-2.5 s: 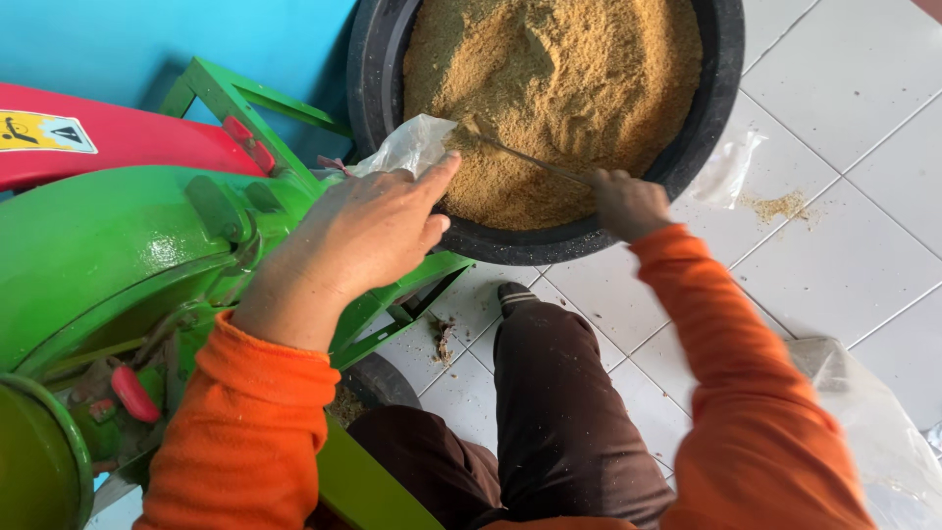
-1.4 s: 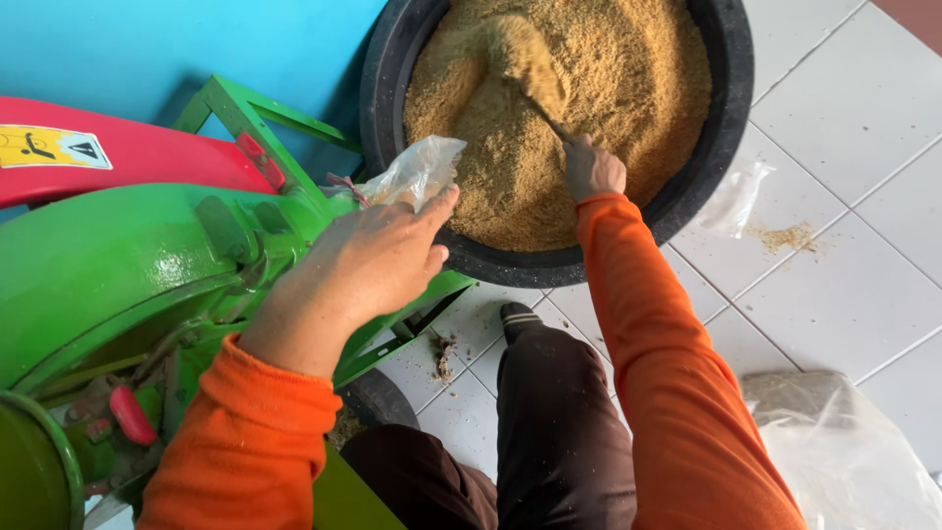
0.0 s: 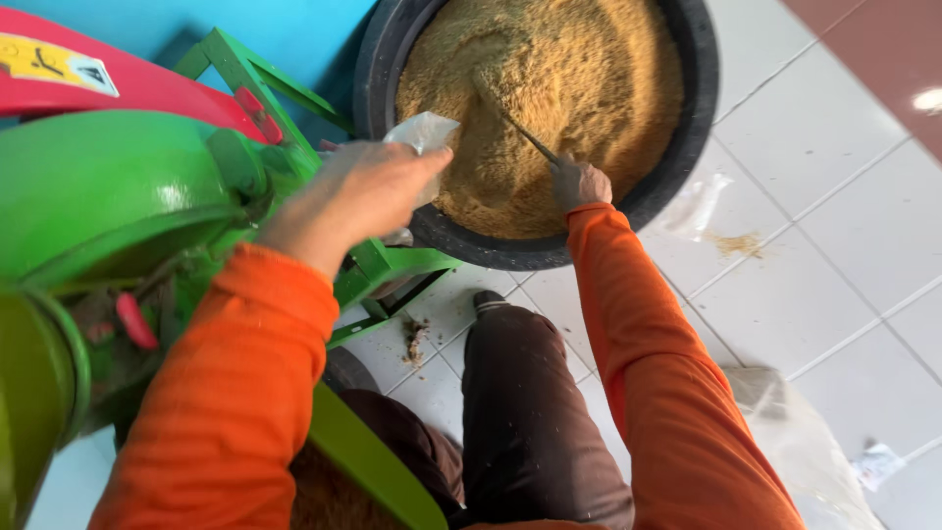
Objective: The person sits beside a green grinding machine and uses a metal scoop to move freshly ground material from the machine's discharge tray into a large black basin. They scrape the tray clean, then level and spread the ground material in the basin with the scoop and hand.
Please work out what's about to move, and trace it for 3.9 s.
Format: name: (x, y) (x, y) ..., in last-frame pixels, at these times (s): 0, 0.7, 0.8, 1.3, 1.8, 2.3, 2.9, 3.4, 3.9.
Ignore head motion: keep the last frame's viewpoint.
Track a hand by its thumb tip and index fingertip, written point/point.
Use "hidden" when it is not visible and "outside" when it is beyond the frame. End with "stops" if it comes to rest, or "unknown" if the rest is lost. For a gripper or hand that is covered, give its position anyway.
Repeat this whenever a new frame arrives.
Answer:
wooden spatula: (527, 134) (562, 231) (548, 225) (520, 227) (514, 228) (496, 217) (531, 150) (517, 151) (474, 128)
clear plastic bag sleeve: (417, 140) (417, 140) (417, 140) (417, 140) (417, 140) (417, 140) (390, 182) stops
left hand: (401, 186)/(444, 150) (419, 213)/(425, 174) (424, 221)/(430, 176) (404, 217)/(411, 161) (398, 171)/(395, 96) (423, 108)/(421, 92) (381, 205)/(369, 198) (362, 221)/(347, 198) (358, 235)/(341, 203)
right hand: (541, 154)/(558, 158) (581, 223)/(578, 216) (573, 219)/(571, 212) (539, 228)/(531, 221) (521, 223)/(516, 216) (491, 222)/(482, 213) (532, 162)/(517, 150) (588, 161)/(569, 151) (511, 126)/(488, 113)

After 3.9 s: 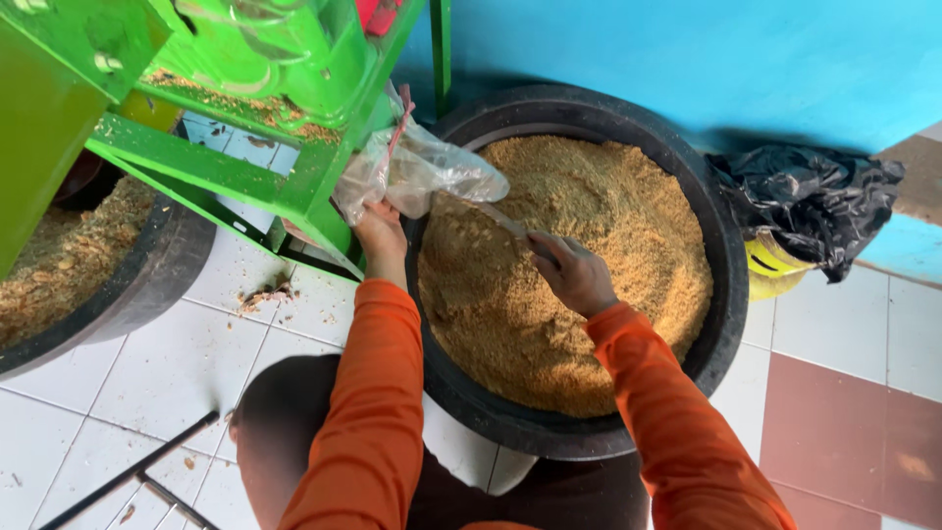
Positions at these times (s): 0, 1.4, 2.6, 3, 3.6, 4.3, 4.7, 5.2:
wooden spatula: (509, 225) (601, 312) (488, 223) hidden hidden hidden hidden (470, 210)
clear plastic bag sleeve: (417, 169) (415, 172) (432, 190) (437, 195) (439, 200) (436, 197) (427, 198) (441, 199)
left hand: (334, 169)/(359, 137) (445, 186)/(446, 177) (539, 263)/(521, 234) (525, 266)/(523, 249) (520, 259)/(519, 246) (505, 250)/(508, 245) (504, 250)/(510, 246) (515, 247)/(520, 242)
right hand: (531, 259)/(530, 230) (644, 371)/(651, 350) (507, 256)/(507, 232) (427, 199)/(427, 182) (461, 214)/(461, 200) (412, 181)/(412, 172) (415, 196)/(413, 192) (512, 230)/(507, 234)

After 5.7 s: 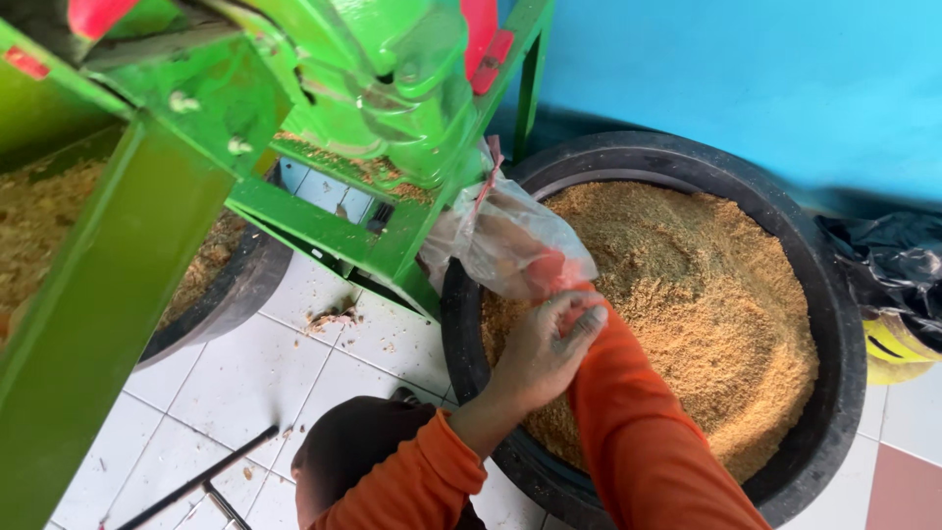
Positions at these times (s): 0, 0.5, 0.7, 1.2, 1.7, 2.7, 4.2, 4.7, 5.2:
wooden spatula: (572, 278) (600, 297) (593, 299) (583, 293) (572, 288) (552, 271) (540, 270) (603, 368) (529, 351)
left hand: (602, 311)/(600, 303) (590, 314)/(575, 290) (585, 312)/(573, 289) (581, 309)/(575, 296) (541, 302)/(542, 297) (437, 217)/(443, 199) (446, 215)/(464, 196) (443, 221)/(459, 200) (442, 228)/(451, 211)
right hand: (504, 246)/(504, 244) (655, 334)/(641, 324) (635, 323)/(619, 315) (484, 214)/(480, 221) (598, 301)/(586, 300) (589, 292)/(576, 289) (566, 287)/(563, 293) (649, 426)/(646, 401) (547, 384)/(535, 343)

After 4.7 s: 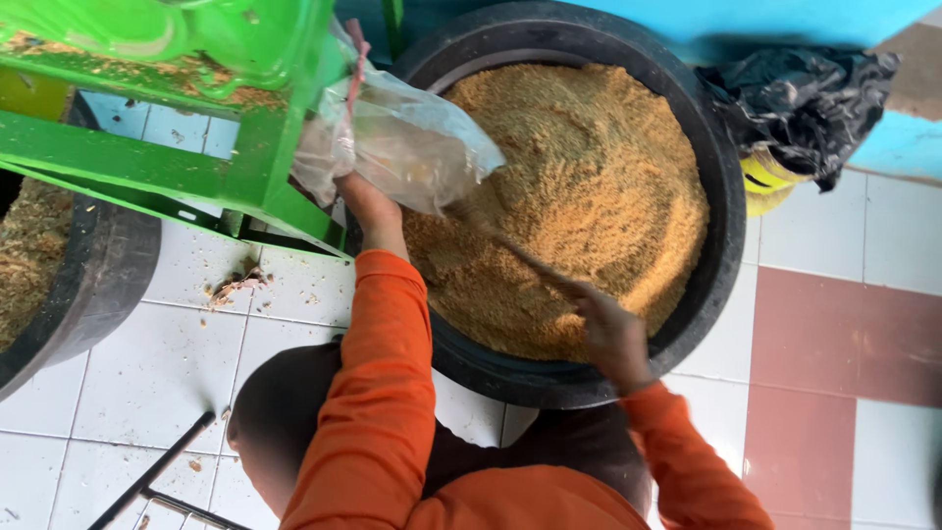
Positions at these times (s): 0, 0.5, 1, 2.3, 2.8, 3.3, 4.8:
wooden spatula: (527, 261) (454, 263) (483, 237) (531, 256) (557, 172) (610, 175) (601, 258)
left hand: (323, 142)/(337, 115) (323, 149)/(331, 130) (319, 171)/(347, 142) (451, 220)/(437, 218) (494, 108)/(482, 112) (603, 100)/(585, 80) (547, 160)/(534, 154)
right hand: (578, 302)/(571, 280) (479, 290)/(458, 253) (505, 271)/(489, 228) (582, 287)/(548, 258) (582, 196)/(557, 177) (627, 196)/(625, 177) (613, 307)/(612, 270)

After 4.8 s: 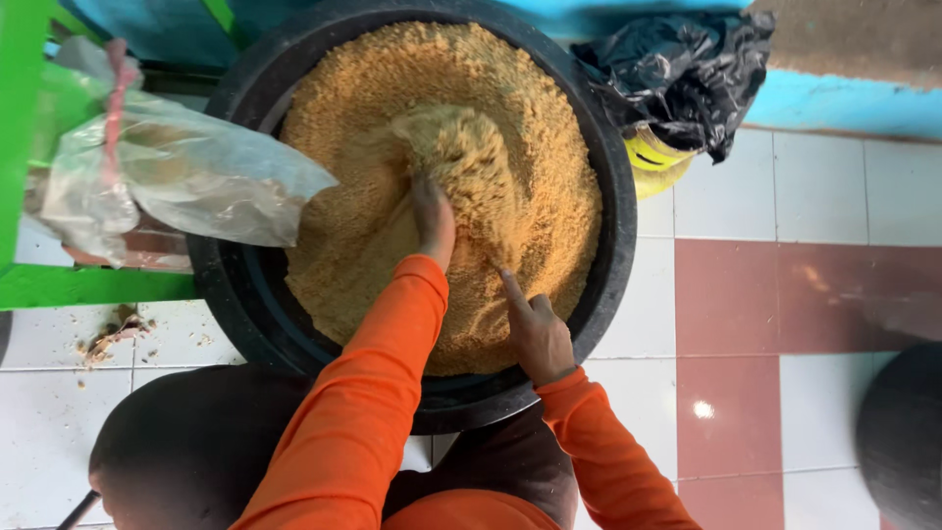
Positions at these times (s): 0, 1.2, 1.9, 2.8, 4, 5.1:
wooden spatula: (497, 261) (371, 265) (477, 262) (463, 357) (492, 308) (444, 219)
left hand: (426, 163)/(419, 155) (304, 191)/(287, 173) (462, 136)/(462, 120) (412, 247)/(395, 247) (404, 200)/(407, 205) (323, 197)/(375, 211)
right hand: (516, 310)/(508, 273) (427, 310)/(399, 273) (511, 321)/(506, 283) (517, 412)/(507, 378) (538, 362)/(528, 329) (455, 322)/(461, 283)

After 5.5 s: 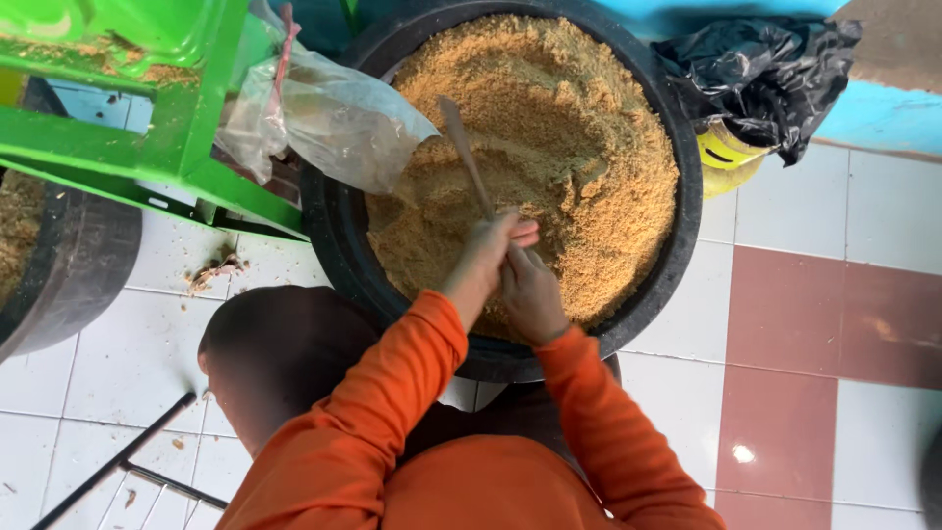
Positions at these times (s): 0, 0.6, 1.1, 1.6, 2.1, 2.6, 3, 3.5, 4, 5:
wooden spatula: (475, 180) (471, 216) (508, 207) (558, 233) (536, 250) (510, 254) (503, 244) (517, 266) outside hidden
left hand: (497, 198)/(509, 208) (489, 207)/(501, 222) (523, 215)/(535, 240) (496, 255)/(503, 235) (509, 273)/(511, 242) (509, 285)/(494, 233) (571, 371)/(584, 293) outside outside outside
right hand: (510, 255)/(507, 232) (508, 226)/(501, 230) (513, 294)/(519, 269) (532, 315)/(549, 300) (520, 322)/(544, 305) (503, 324)/(531, 303) (497, 317)/(519, 295) (480, 336)/(508, 318) outside unknown

